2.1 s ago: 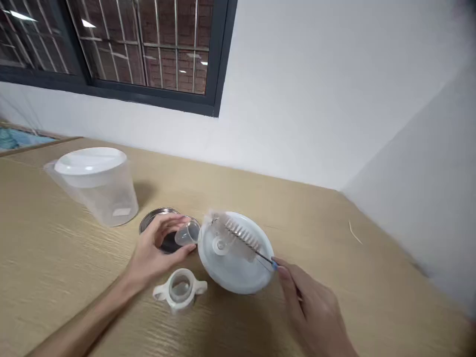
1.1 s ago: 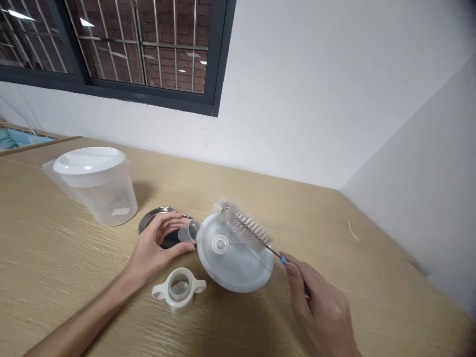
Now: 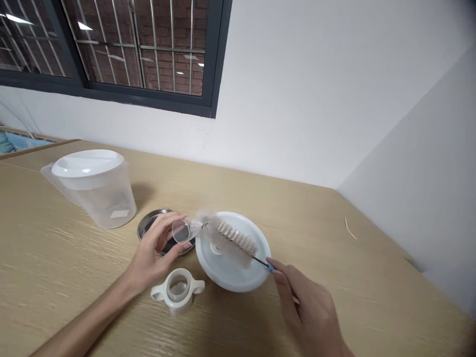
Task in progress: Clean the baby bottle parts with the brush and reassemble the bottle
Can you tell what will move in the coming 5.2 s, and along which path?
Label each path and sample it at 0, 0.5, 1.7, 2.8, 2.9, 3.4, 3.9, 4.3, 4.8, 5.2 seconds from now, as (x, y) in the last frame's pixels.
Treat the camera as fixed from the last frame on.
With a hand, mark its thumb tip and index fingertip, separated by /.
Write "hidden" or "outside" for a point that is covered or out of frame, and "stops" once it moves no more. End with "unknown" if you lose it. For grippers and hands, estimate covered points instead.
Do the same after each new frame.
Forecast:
bottle brush with blue handle: (244, 251) (248, 241) (245, 249) (244, 244) (247, 241) (248, 244) (250, 244) (246, 246) (247, 247) (249, 243)
small clear bottle cap: (183, 230) (187, 229) (185, 220) (189, 230) (188, 231) (186, 231) stops
left hand: (186, 240)/(184, 217) (188, 241)/(183, 219) (180, 229)/(190, 227) (190, 242)/(185, 216) (189, 242)/(181, 212) (190, 244)/(181, 215) (192, 245)/(182, 218) (191, 240)/(181, 212) (192, 250)/(182, 220) (194, 246)/(183, 218)

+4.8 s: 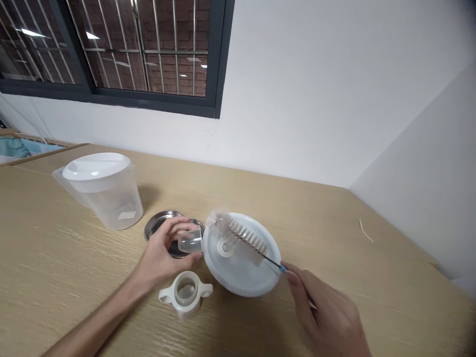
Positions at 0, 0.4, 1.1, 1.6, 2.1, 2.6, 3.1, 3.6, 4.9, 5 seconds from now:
bottle brush with blue handle: (256, 250) (258, 246) (266, 246) (254, 258) (255, 257) (251, 263) (252, 258) (259, 248) (261, 254) (255, 255)
left hand: (200, 253)/(189, 222) (201, 249)/(190, 220) (200, 247)/(190, 220) (198, 252)/(193, 229) (200, 255)/(189, 220) (200, 249)/(188, 226) (197, 248)/(192, 224) (197, 248)/(193, 224) (195, 244)/(187, 222) (197, 248)/(188, 225)
right hand: (292, 281)/(283, 271) (294, 276)/(284, 265) (302, 278)/(292, 265) (292, 282)/(282, 267) (295, 284)/(284, 268) (290, 288)/(278, 273) (288, 283)/(278, 269) (294, 278)/(285, 265) (297, 285)/(286, 268) (291, 284)/(280, 269)

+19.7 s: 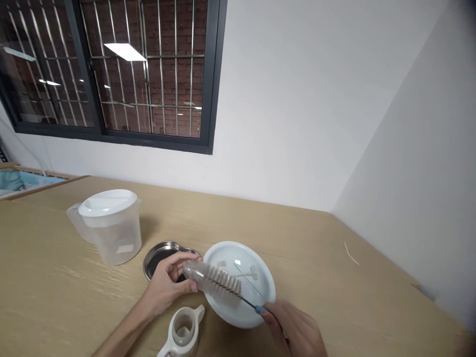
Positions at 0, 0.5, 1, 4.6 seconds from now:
small clear bottle cap: (193, 270) (188, 272) (182, 264) (179, 261)
left hand: (198, 284)/(196, 257) (196, 291)/(193, 254) (189, 276)/(186, 254) (184, 274)/(183, 250)
right hand: (267, 311)/(262, 308) (270, 312)/(265, 316) (268, 319)/(268, 306) (270, 306)/(278, 329)

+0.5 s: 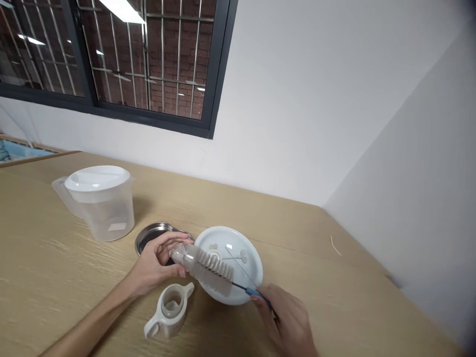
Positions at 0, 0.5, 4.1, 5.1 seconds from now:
bottle brush with blue handle: (225, 279) (222, 273) (220, 270) (254, 246)
small clear bottle cap: (181, 254) (175, 246) (173, 243) (149, 228)
left hand: (188, 272)/(188, 237) (182, 257)/(180, 236) (177, 255)/(178, 232) (161, 227)/(158, 216)
right hand: (259, 295)/(254, 298) (256, 301)/(258, 290) (259, 290)/(264, 310) (293, 275)/(289, 296)

